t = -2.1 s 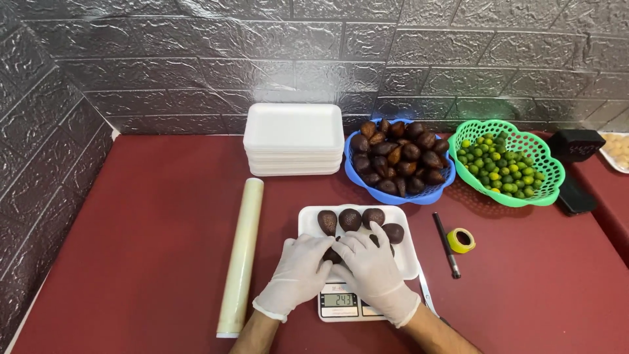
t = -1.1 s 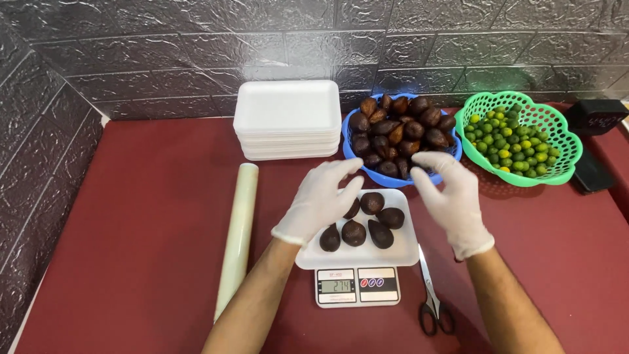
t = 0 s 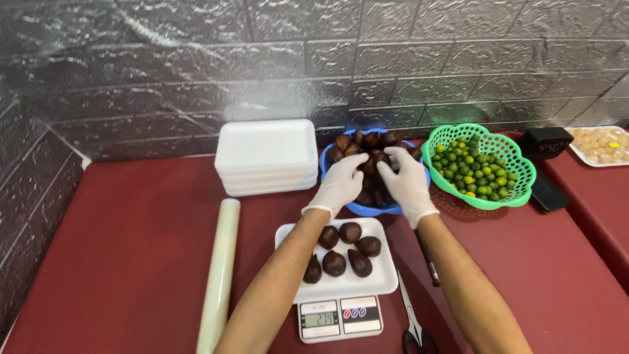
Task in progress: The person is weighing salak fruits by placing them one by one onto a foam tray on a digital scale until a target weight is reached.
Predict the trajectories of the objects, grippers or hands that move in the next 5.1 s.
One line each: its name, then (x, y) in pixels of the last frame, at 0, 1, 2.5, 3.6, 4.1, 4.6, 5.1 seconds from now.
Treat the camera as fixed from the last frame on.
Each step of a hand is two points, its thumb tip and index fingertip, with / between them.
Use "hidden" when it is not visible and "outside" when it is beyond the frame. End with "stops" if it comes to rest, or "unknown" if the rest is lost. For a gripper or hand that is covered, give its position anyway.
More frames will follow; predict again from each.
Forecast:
round reddish-brown salak fruit: (350, 232) (350, 232) (350, 232) (350, 232) (361, 216) hidden hidden
left hand: (360, 170)/(368, 156) (296, 252)/(283, 244) (290, 253)/(286, 242) (330, 239)/(331, 228) (348, 209)/(352, 204) (340, 175)/(343, 171) (369, 178)/(372, 177)
right hand: (380, 165)/(386, 152) (352, 242)/(348, 229) (383, 232)/(379, 221) (367, 250)/(366, 233) (359, 227)/(361, 202) (383, 162)/(383, 154) (413, 194)/(413, 177)

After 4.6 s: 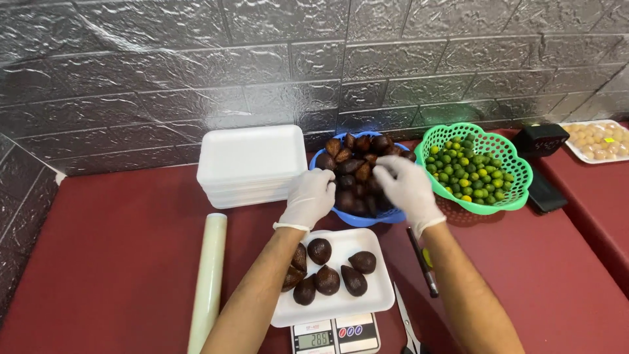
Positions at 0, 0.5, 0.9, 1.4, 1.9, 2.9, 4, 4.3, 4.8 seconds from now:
dark teardrop salak fruit: hidden (404, 189) (399, 188) (351, 231) (342, 247) stops
elongated dark salak fruit: (354, 280) (354, 280) (354, 280) (354, 280) (354, 280) (354, 280) (354, 282) (380, 211) (404, 192)
left hand: (331, 183)/(335, 179) (361, 187)/(364, 184) (387, 194)/(388, 183) (353, 235)/(353, 223) (342, 252)/(347, 239) (336, 243)/(339, 229) (332, 246)/(337, 239) (352, 215)/(354, 207) (365, 199)/(373, 188)
right hand: (376, 170)/(375, 161) (408, 200)/(407, 182) (410, 194)/(408, 181) (350, 248)/(351, 222) (344, 264)/(348, 242) (354, 243)/(357, 225) (353, 298)/(358, 271) (379, 227)/(387, 203) (403, 201)/(403, 182)

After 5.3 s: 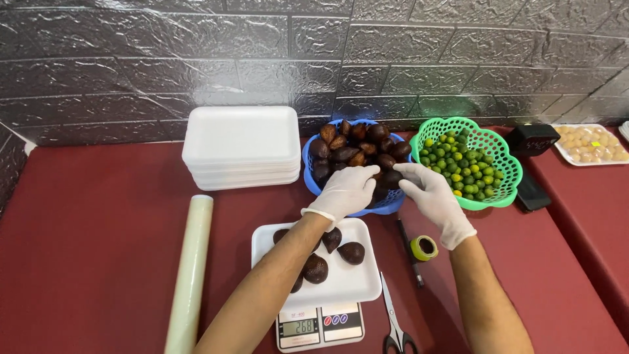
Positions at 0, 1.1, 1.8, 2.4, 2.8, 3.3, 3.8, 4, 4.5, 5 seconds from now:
plump dark salak fruit: (391, 179) (343, 274) (338, 270) stops
round dark salak fruit: (308, 241) (308, 241) (308, 241) (308, 241) (308, 241) (308, 241) (308, 241) (303, 241) (307, 234) (352, 161)
left hand: (370, 179)/(381, 171) (331, 268)/(336, 260) (326, 271)/(329, 264) (317, 264)/(324, 253) (319, 263)/(326, 250) (296, 267)/(306, 253) (279, 263)/(282, 250) (296, 247)/(300, 229) (307, 239)/(309, 231) (356, 169)/(352, 154)
right hand: (398, 181)/(392, 163) (340, 289)/(341, 267) (339, 294)/(344, 263) (349, 284)/(357, 259) (349, 283)/(355, 258) (323, 289)/(322, 262) (321, 283)/(313, 256) (320, 287)/(320, 255) (315, 304)/(314, 263) (385, 196)/(387, 183)

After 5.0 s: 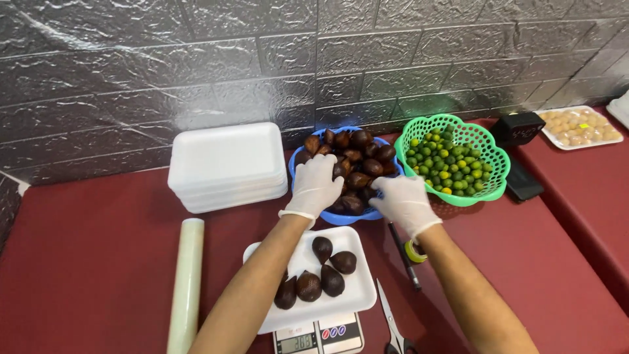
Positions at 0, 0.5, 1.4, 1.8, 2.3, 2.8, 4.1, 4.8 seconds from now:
slender brown salak fruit: hidden hidden (330, 175) (315, 227) (297, 254) stops
left hand: (341, 177)/(336, 163) (341, 185)/(338, 167) (327, 175)/(331, 163) (311, 234)/(324, 220) (291, 265)/(302, 254) (287, 263)/(297, 250) (288, 250)/(293, 242) (291, 250)/(297, 242)
right hand: (374, 201)/(375, 188) (379, 197)/(376, 182) (376, 182)/(370, 175) (323, 233)/(319, 206) (305, 256)/(294, 232) (301, 247)/(295, 229) (322, 245)/(315, 227) (329, 245)/(321, 226)

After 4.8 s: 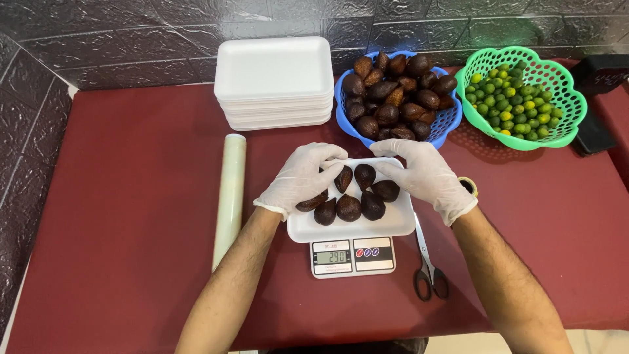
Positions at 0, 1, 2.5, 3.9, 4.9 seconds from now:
dark teardrop salak fruit: (365, 176) (365, 176) (365, 176) (337, 148) (347, 146)
large round brown salak fruit: hidden hidden (394, 119) (364, 176) (366, 175)
left hand: (341, 166)/(346, 159) (367, 160)/(374, 154) (378, 122)/(380, 121) (345, 158)/(341, 132) (356, 156)/(354, 128)
right hand: (378, 166)/(372, 147) (454, 120)/(459, 103) (398, 131)/(390, 101) (368, 183)/(362, 161) (378, 167)/(375, 139)

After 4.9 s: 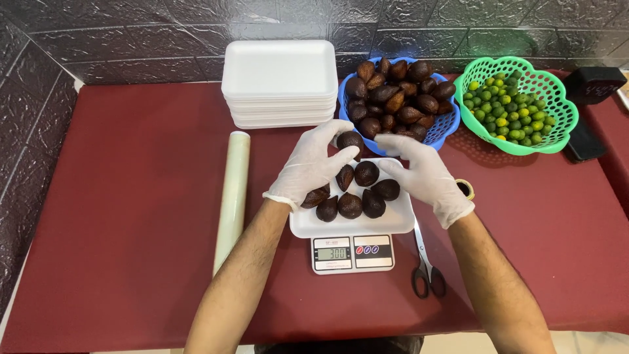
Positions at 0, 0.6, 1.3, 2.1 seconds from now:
dark teardrop salak fruit: (350, 144) (405, 115) hidden hidden
left hand: (360, 153)/(358, 126) (352, 138)/(348, 123) (291, 201)/(283, 181) (293, 195)/(305, 198)
right hand: (379, 164)/(377, 138) (402, 129)/(412, 102) (402, 185)/(400, 170) (407, 198)/(393, 185)

